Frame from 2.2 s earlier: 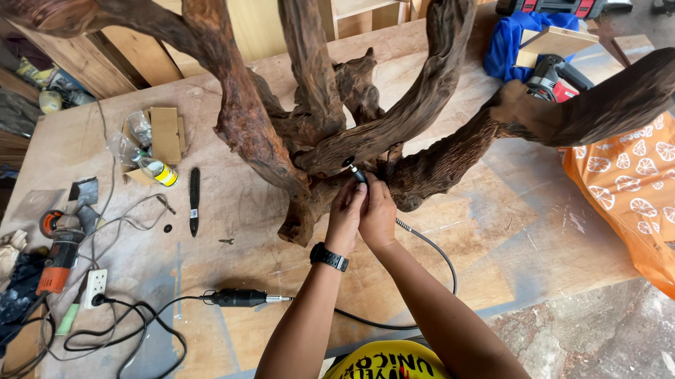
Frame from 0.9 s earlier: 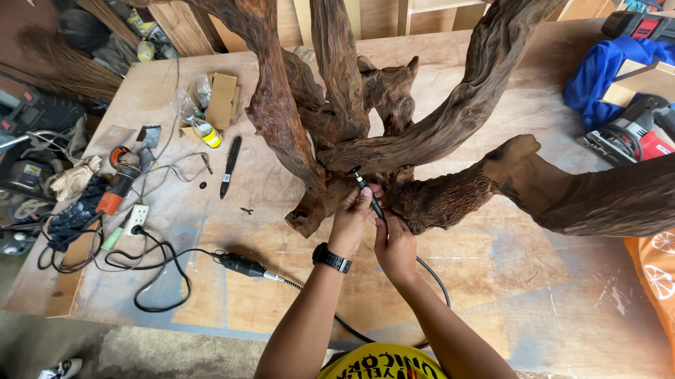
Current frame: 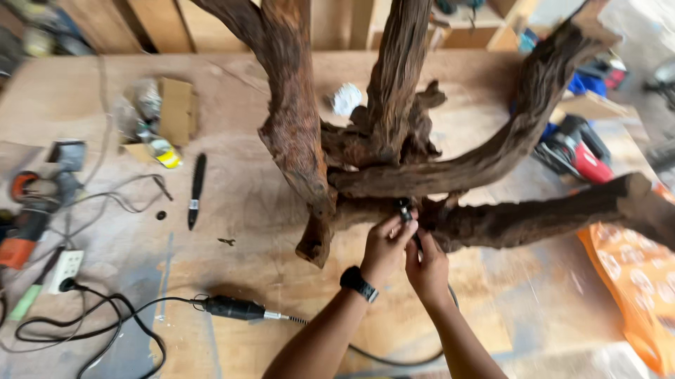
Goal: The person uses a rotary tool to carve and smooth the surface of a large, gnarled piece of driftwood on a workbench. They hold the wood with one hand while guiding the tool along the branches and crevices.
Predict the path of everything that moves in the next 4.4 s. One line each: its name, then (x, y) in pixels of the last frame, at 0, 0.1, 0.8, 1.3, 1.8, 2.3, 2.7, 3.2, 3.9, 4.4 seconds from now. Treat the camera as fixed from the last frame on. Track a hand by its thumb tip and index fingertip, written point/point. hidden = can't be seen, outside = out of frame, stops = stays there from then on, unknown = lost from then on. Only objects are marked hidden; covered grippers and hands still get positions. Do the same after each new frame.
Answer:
black flex-shaft rotary tool handpiece: (409, 221) (408, 222) (396, 227) stops
left hand: (416, 221)/(416, 210) (414, 218)/(416, 208) (401, 224)/(405, 215) stops
right hand: (411, 238)/(412, 231) (410, 236)/(411, 229) (398, 237)/(398, 231) (401, 238)/(398, 233) (400, 238)/(397, 233) (399, 238)/(398, 237) (396, 237)/(395, 232) stops

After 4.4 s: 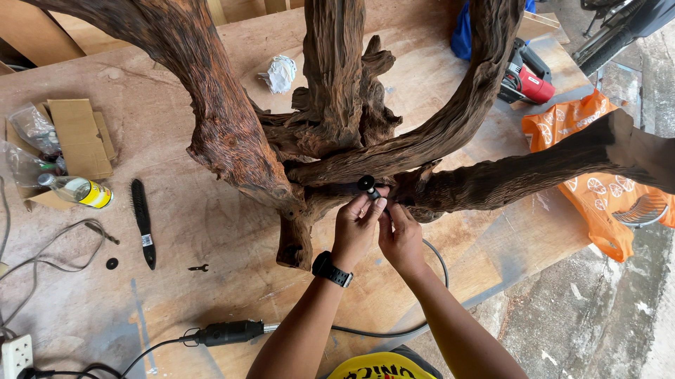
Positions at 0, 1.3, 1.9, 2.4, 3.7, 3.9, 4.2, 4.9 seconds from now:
black flex-shaft rotary tool handpiece: (378, 200) (375, 202) (375, 201) (375, 200) (364, 202) stops
left hand: (384, 198)/(388, 189) (379, 199)/(383, 190) (382, 198)/(385, 189) (381, 197)/(384, 188) (368, 197)/(374, 189) stops
right hand: (382, 210)/(380, 204) (379, 212)/(376, 205) (379, 211)/(376, 205) (380, 211)/(378, 203) (370, 212)/(369, 203) (370, 213)/(368, 203) (368, 210)/(366, 201) (366, 209)/(364, 203)

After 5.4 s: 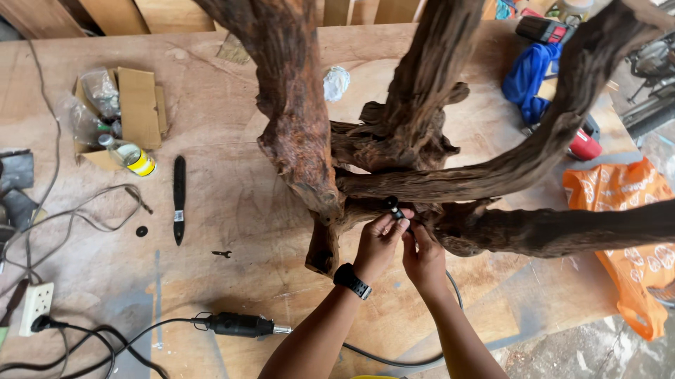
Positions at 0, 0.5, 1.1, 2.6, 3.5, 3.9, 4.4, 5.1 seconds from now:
left hand: (407, 218)/(412, 211) (405, 218)/(409, 210) (402, 216)/(408, 209) (397, 216)/(400, 208) (400, 217)/(402, 209) (400, 216)/(403, 207) (396, 216)/(399, 208) (391, 215)/(393, 208)
right hand: (405, 232)/(404, 228) (401, 229)/(399, 223) (402, 230)/(400, 225) (396, 231)/(397, 224) (395, 231)/(396, 222) (396, 231)/(397, 222) (394, 231)/(394, 222) (390, 230)/(390, 225)

